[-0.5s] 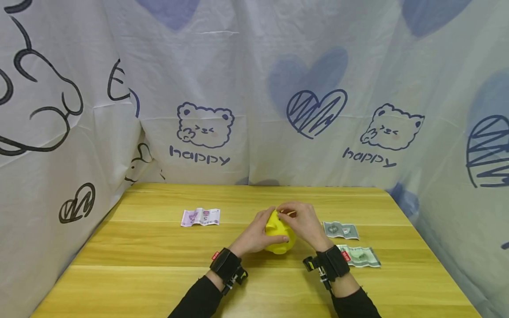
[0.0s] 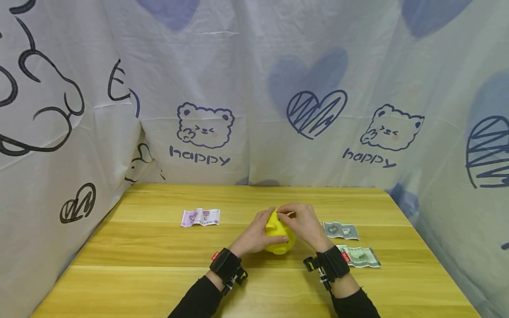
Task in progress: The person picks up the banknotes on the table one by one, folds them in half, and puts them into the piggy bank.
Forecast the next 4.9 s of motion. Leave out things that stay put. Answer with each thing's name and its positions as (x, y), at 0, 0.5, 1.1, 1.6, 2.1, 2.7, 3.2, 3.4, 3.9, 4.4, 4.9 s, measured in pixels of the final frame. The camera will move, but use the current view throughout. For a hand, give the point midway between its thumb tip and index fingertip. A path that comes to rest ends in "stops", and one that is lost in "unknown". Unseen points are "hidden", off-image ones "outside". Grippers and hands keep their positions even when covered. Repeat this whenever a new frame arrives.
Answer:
left hand: (278, 218) (278, 218) (278, 218) (278, 218) (278, 218) (275, 218) (269, 220) (266, 220) (257, 222) (245, 221) (238, 217)
right hand: (274, 210) (274, 212) (275, 212) (275, 213) (276, 215) (277, 211) (278, 217) (276, 220) (268, 221) (257, 226) (245, 228)

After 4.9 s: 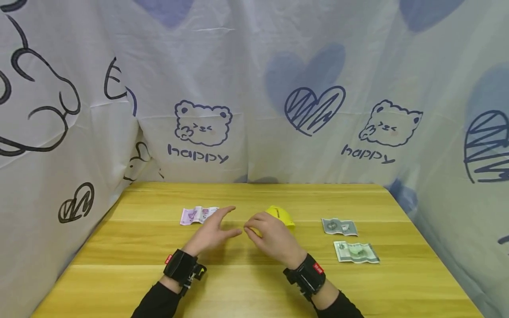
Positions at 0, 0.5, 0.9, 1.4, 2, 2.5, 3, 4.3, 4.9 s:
purple banknote: (198, 215) (198, 215) (198, 215) (198, 215) (204, 214) (203, 216) (205, 224) (206, 228) (206, 231)
left hand: (237, 215) (230, 212) (226, 213) (215, 212) (210, 216) (208, 223) (203, 216) (201, 227) (201, 228)
right hand: (244, 226) (237, 230) (232, 233) (229, 234) (223, 236) stops

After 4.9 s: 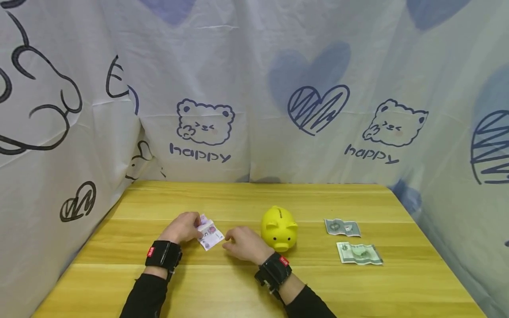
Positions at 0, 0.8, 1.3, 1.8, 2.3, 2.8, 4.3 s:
purple banknote: (208, 231) (213, 224) (218, 220) (222, 218) (223, 218) (221, 217) (225, 221)
left hand: (203, 228) (208, 219) (212, 216) (216, 214) (216, 210) (211, 205) (222, 211)
right hand: (224, 238) (225, 236) (225, 221) (225, 215) stops

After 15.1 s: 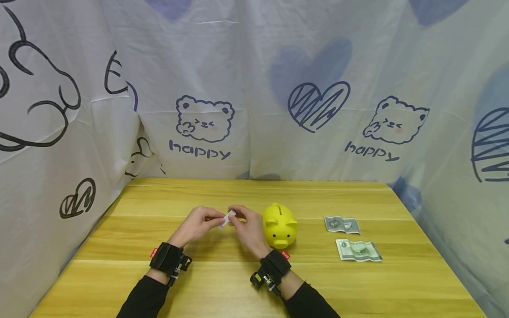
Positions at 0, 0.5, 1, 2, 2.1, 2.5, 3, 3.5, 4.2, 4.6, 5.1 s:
purple banknote: (227, 218) (227, 219) (230, 216) (233, 209) (233, 209) (234, 208) (233, 212) (235, 212) (241, 214) (250, 213) (257, 212)
left hand: (226, 217) (226, 216) (227, 214) (229, 214) (229, 214) (230, 213) (229, 215) (231, 213) (236, 217) (244, 212) (250, 212)
right hand: (228, 209) (230, 206) (230, 209) (227, 209) (227, 209) (227, 209) (226, 214) (229, 213) (236, 216) (244, 215) (251, 216)

